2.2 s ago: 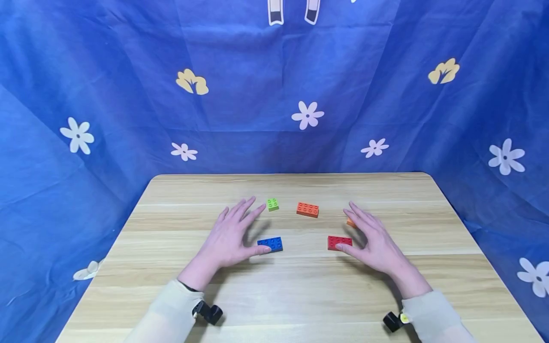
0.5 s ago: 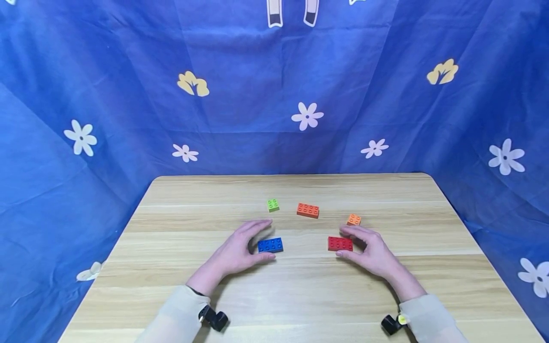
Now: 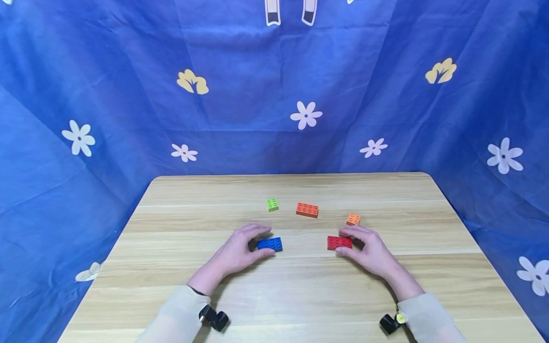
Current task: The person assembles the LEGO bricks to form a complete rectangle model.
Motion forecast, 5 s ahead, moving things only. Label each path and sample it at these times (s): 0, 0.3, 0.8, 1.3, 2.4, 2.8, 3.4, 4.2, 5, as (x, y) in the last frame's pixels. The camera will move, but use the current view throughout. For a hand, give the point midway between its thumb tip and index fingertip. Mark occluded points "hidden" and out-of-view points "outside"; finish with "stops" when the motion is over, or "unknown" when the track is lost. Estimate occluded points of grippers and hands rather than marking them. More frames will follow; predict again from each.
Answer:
blue long LEGO brick: (270, 244) (270, 244) (270, 244) (270, 243) (277, 241) (280, 240) (283, 239) stops
red long LEGO brick: (340, 243) (340, 243) (339, 242) (336, 241) (322, 240) (319, 239) (313, 238) stops
left hand: (258, 242) (258, 244) (259, 246) (260, 245) (268, 243) (271, 242) (274, 241) stops
right hand: (324, 243) (324, 242) (323, 245) (320, 243) (304, 241) (301, 240) (294, 239) stops

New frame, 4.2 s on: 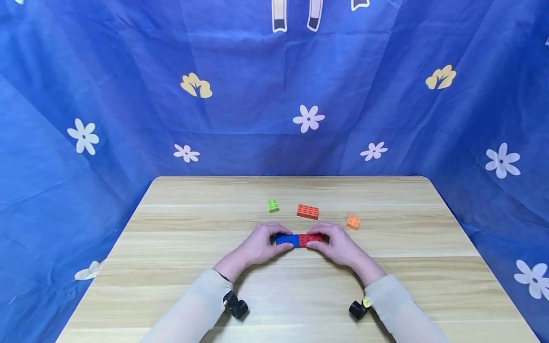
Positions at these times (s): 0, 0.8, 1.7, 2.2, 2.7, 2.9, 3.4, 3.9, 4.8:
right hand: (292, 241) (293, 237) (299, 209) (296, 210) (296, 211) (297, 209) (297, 210) (295, 209) (294, 214)

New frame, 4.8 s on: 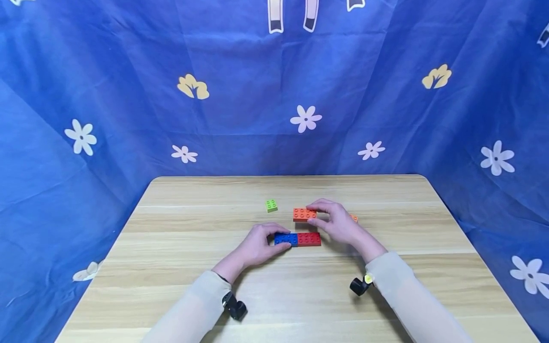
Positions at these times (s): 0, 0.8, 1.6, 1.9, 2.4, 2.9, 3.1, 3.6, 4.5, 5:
orange long LEGO brick: (305, 215) (300, 224) (299, 234) stops
right hand: (293, 214) (288, 224) (287, 234) (287, 236) stops

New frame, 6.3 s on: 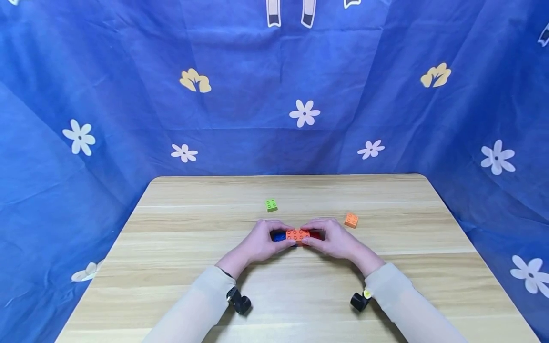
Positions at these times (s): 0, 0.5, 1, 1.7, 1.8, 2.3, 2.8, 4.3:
right hand: (286, 237) (292, 233) (302, 225) (322, 214) (325, 213) (334, 214) (334, 219) (323, 219)

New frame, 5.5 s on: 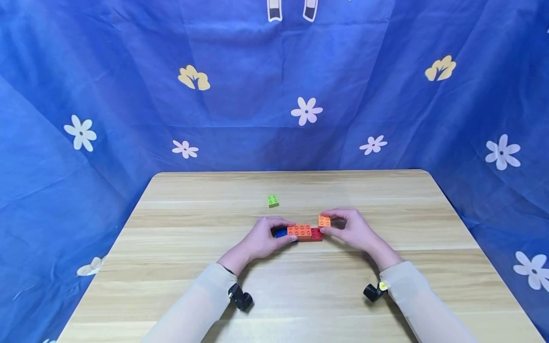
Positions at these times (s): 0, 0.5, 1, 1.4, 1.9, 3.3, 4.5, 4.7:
light orange square LEGO brick: (324, 221) (318, 228) stops
right hand: (307, 224) (301, 230) stops

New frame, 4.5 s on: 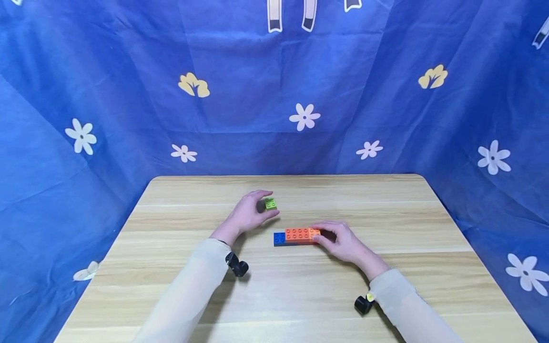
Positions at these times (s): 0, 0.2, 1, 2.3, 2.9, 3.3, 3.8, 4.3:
lime green square LEGO brick: (271, 204) (271, 204) (270, 202) (279, 225) (279, 233) stops
left hand: (261, 202) (260, 202) (259, 204) (268, 227) (268, 233) (270, 236) stops

